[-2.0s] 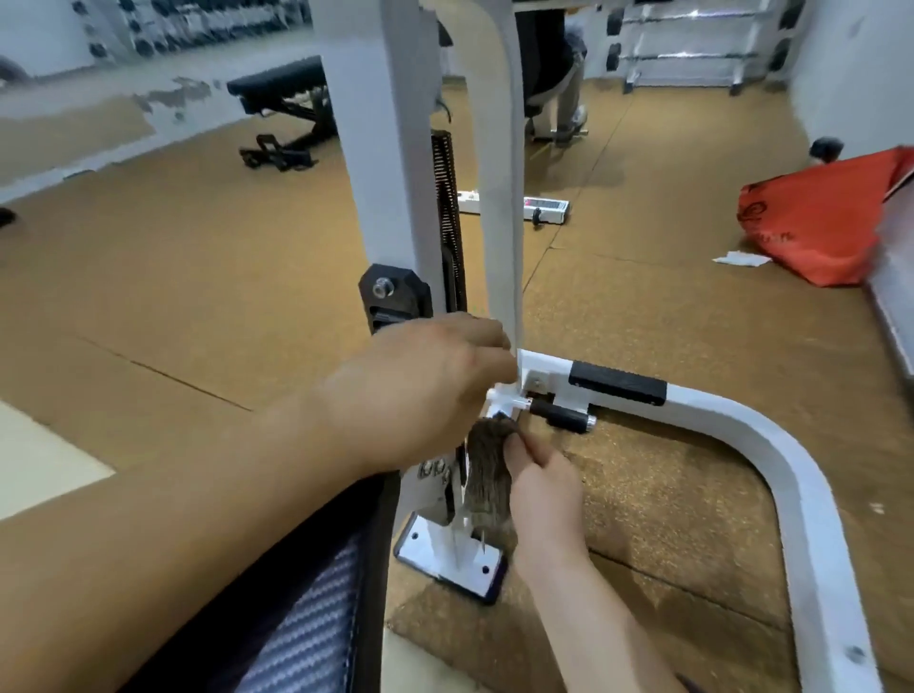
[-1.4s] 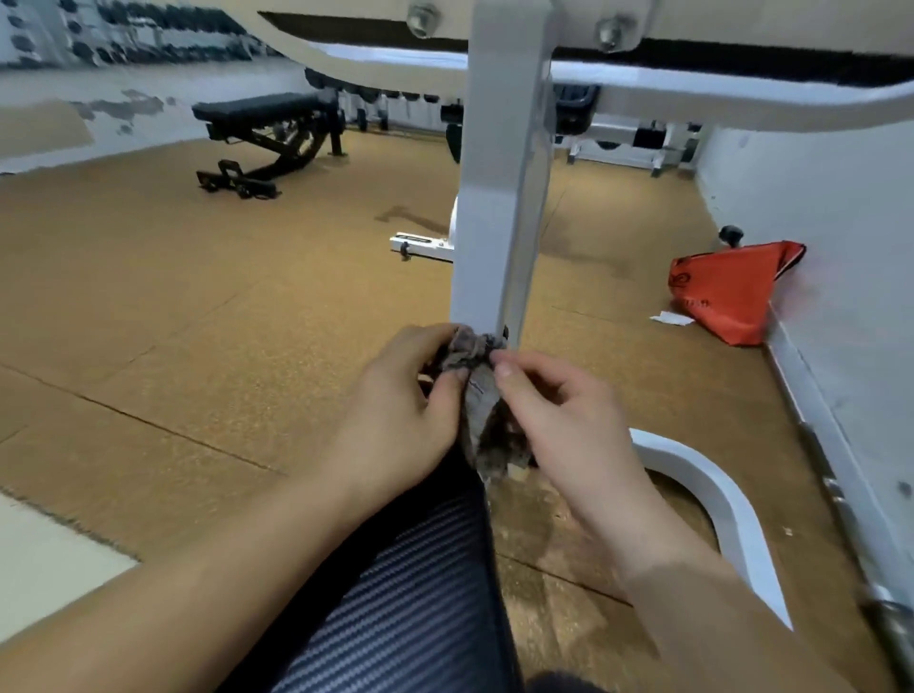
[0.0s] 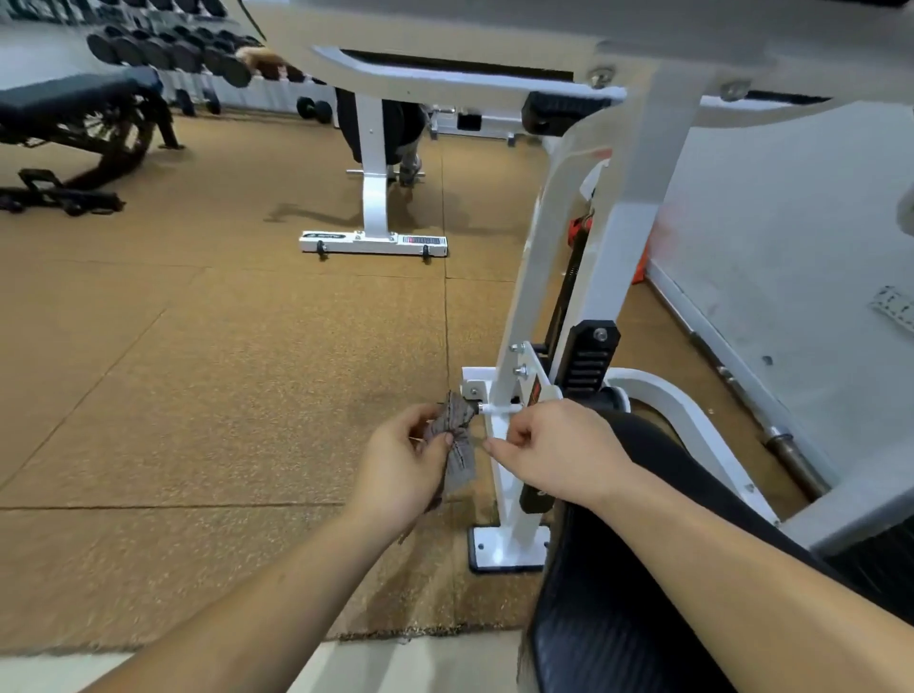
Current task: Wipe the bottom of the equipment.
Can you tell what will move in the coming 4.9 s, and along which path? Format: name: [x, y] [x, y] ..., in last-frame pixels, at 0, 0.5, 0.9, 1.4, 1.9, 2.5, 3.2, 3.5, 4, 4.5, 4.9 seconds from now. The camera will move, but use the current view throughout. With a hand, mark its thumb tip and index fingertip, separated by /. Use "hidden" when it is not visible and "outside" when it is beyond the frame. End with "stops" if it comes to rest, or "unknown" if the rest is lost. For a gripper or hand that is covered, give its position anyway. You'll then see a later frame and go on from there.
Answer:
grey cleaning cloth: [454, 443] [479, 415] [523, 382] [550, 335] [571, 298] [589, 252] [592, 217] [588, 274] [544, 360] [532, 356] [518, 398]
left hand: [444, 432]/[447, 407] [468, 411]/[474, 395] [517, 360]/[520, 347] [546, 338]/[557, 306] [570, 288]/[578, 266] [589, 247]/[595, 208] [600, 202]/[600, 165] [585, 280]/[590, 262] [527, 365]/[536, 366] [525, 376]/[531, 368] [522, 401]/[524, 397]
right hand: [490, 434]/[528, 463] [515, 415]/[518, 406] [562, 385]/[575, 382] [583, 375]/[599, 402] [562, 371]/[601, 385] [568, 365]/[597, 378] [563, 370]/[594, 375] [566, 372]/[595, 375] [565, 374]/[589, 382] [554, 367]/[587, 383] [552, 368]/[588, 383]

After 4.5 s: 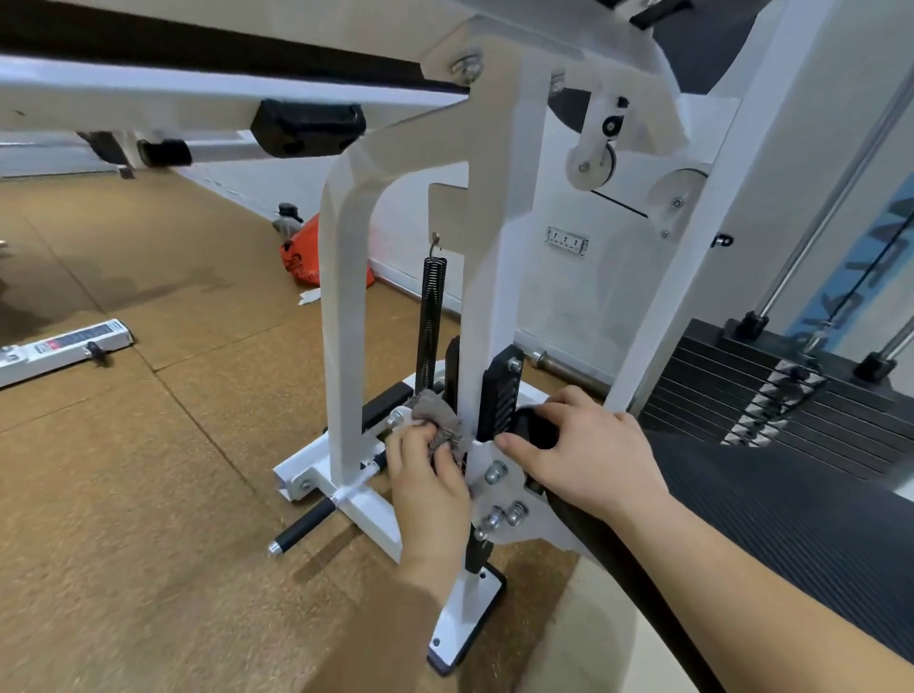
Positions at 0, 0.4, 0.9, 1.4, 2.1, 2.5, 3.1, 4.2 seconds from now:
grey cleaning cloth: [437, 424] [455, 480] [477, 526] [400, 432] [460, 520] [465, 491] [534, 510] [543, 520]
left hand: [442, 449]/[447, 438] [458, 480]/[465, 476] [459, 512]/[470, 504] [393, 451]/[402, 440] [453, 518]/[457, 502] [455, 496]/[466, 477] [522, 533]/[527, 516] [535, 568]/[550, 540]
right hand: [501, 427]/[518, 419] [500, 429]/[519, 418] [498, 430]/[520, 416] [497, 428]/[518, 412] [496, 431]/[522, 417] [495, 432]/[520, 416] [561, 486]/[571, 436] [565, 472]/[576, 434]

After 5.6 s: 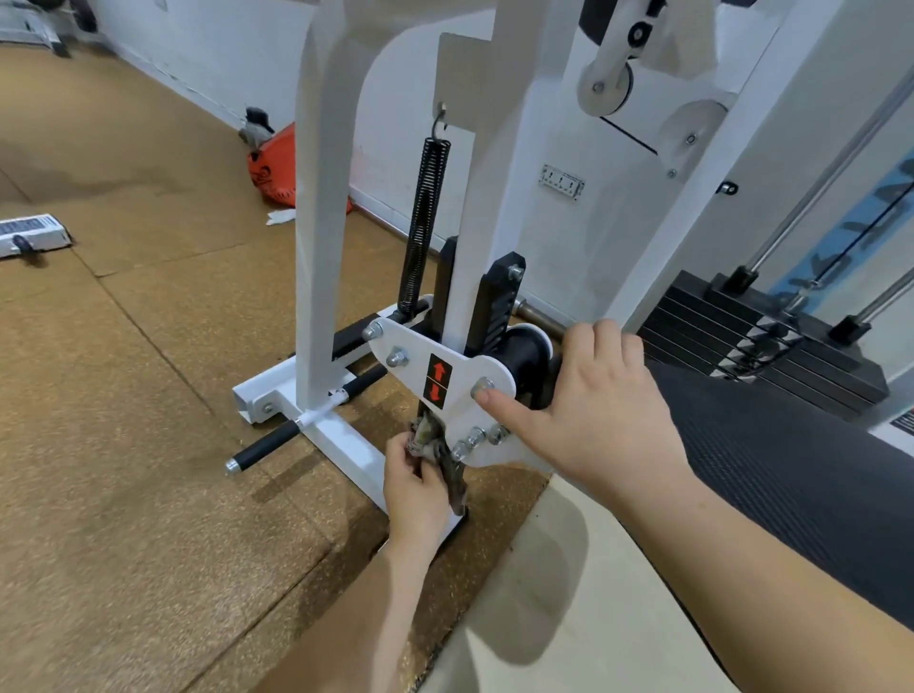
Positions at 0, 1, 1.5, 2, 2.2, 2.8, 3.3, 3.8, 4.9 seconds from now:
grey cleaning cloth: [434, 454] [421, 439] [412, 424] [418, 488] [394, 490] [415, 468] [423, 489] [415, 526] [402, 547]
left hand: [427, 460]/[429, 438] [430, 462]/[428, 427] [446, 459]/[433, 411] [414, 512]/[407, 478] [385, 511]/[390, 503] [421, 496]/[409, 455] [419, 500]/[418, 487] [405, 572]/[417, 517] [396, 578]/[410, 533]
right hand: [486, 382]/[568, 365] [482, 384]/[564, 369] [482, 387]/[562, 370] [476, 390]/[519, 377] [414, 508]/[422, 521] [448, 486]/[452, 476] [447, 496]/[439, 493] [445, 507]/[445, 535] [426, 545]/[426, 557]

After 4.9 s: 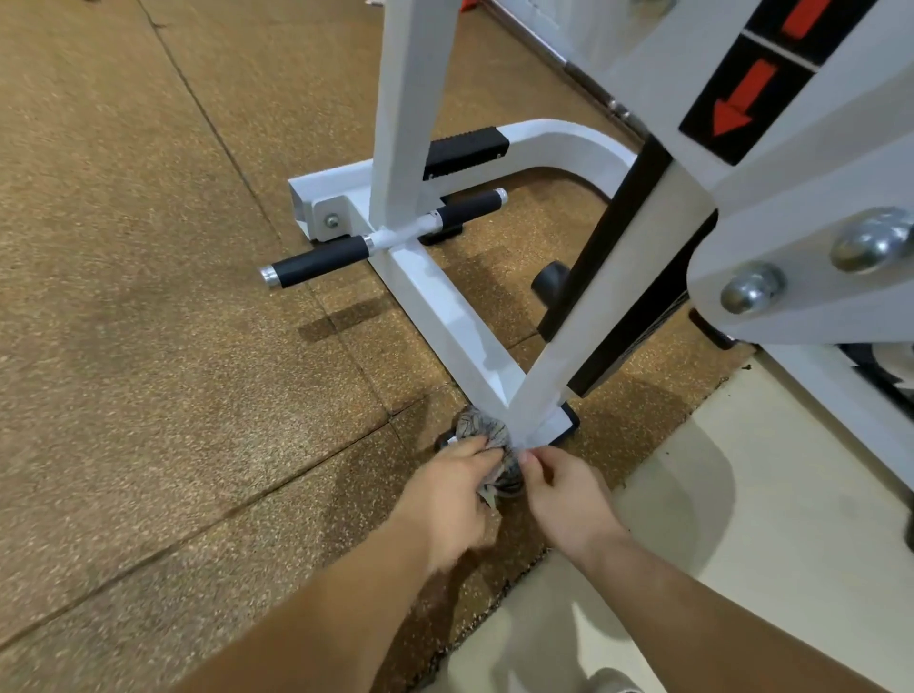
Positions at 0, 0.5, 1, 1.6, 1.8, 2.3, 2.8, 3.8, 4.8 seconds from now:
grey cleaning cloth: [486, 446] [477, 443] [534, 446] [529, 459] [536, 448] [503, 480] [549, 443] [504, 471] [513, 473]
left hand: [470, 485]/[499, 431] [469, 491]/[476, 449] [456, 463]/[478, 422] [467, 478]/[464, 424] [463, 491]/[455, 427] [444, 490]/[422, 430] [441, 495]/[422, 428] [440, 495]/[420, 429] [394, 484]/[405, 441]
right hand: [524, 454]/[518, 470] [462, 491]/[478, 433] [554, 425]/[559, 403] [523, 463]/[540, 454] [535, 442]/[559, 420] [500, 486]/[510, 463] [538, 441]/[547, 435] [506, 479]/[513, 461] [530, 480]/[525, 461]

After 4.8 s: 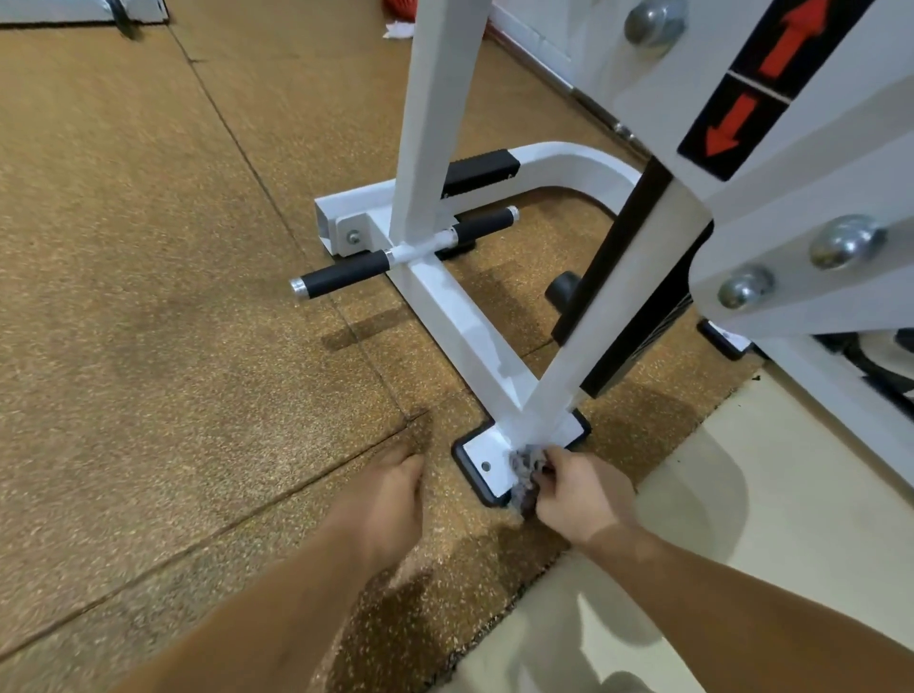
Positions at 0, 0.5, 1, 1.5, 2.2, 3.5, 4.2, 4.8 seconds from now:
grey cleaning cloth: [527, 476] [562, 439] [503, 468] [440, 428] [465, 361] [424, 281] [435, 305] [442, 314]
left hand: [413, 484]/[423, 444] [447, 488]/[450, 436] [432, 486]/[442, 424] [410, 408]/[432, 373] [382, 338]/[373, 279] [370, 269]/[355, 262] [368, 270]/[368, 246] [343, 285]/[384, 231]
right hand: [544, 482]/[538, 464] [573, 442]/[563, 433] [508, 460]/[504, 463] [428, 383]/[445, 399] [472, 329]/[483, 353] [424, 294]/[439, 266] [436, 323]/[447, 289] [447, 330]/[453, 292]

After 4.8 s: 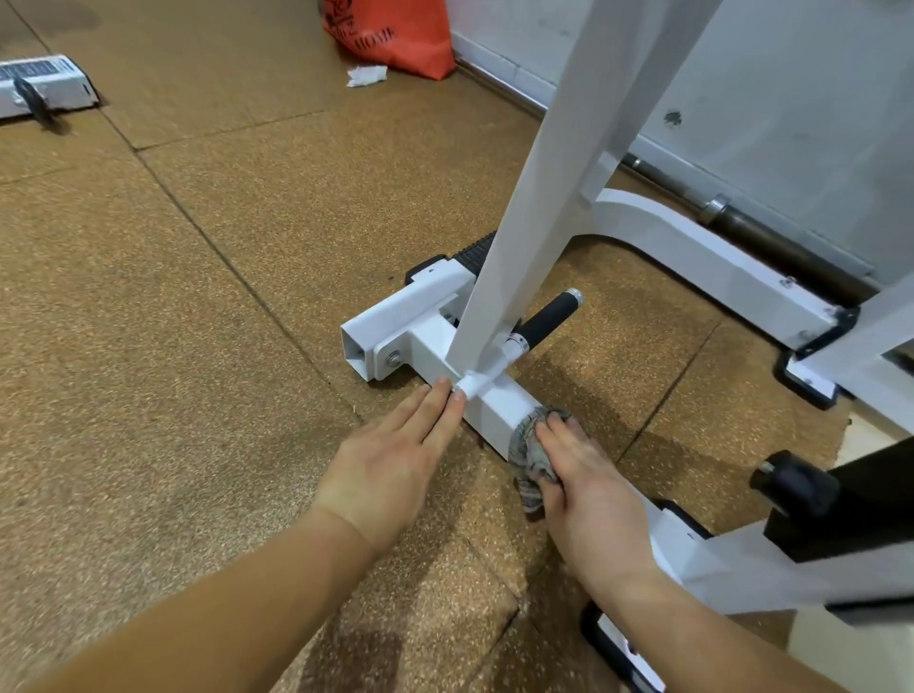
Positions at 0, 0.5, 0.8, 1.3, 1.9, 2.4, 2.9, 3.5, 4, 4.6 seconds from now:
grey cleaning cloth: [536, 454] [560, 473] [544, 459] [569, 480] [580, 476] [531, 547] [503, 540] [509, 466] [514, 465] [523, 479]
left hand: [412, 449]/[462, 379] [473, 579]/[489, 509] [485, 566]/[485, 502] [485, 563]/[488, 500] [483, 566]/[486, 505] [496, 566]/[501, 482] [487, 509]/[474, 482] [525, 461]/[494, 420] [518, 483]/[504, 431] [505, 472]/[514, 453]
right hand: [548, 477]/[542, 422] [568, 501]/[568, 447] [547, 459]/[565, 430] [583, 487]/[601, 453] [595, 478]/[620, 456] [535, 563]/[555, 523] [542, 532]/[531, 529] [511, 585]/[536, 528] [518, 574]/[534, 561] [548, 606]/[555, 567]

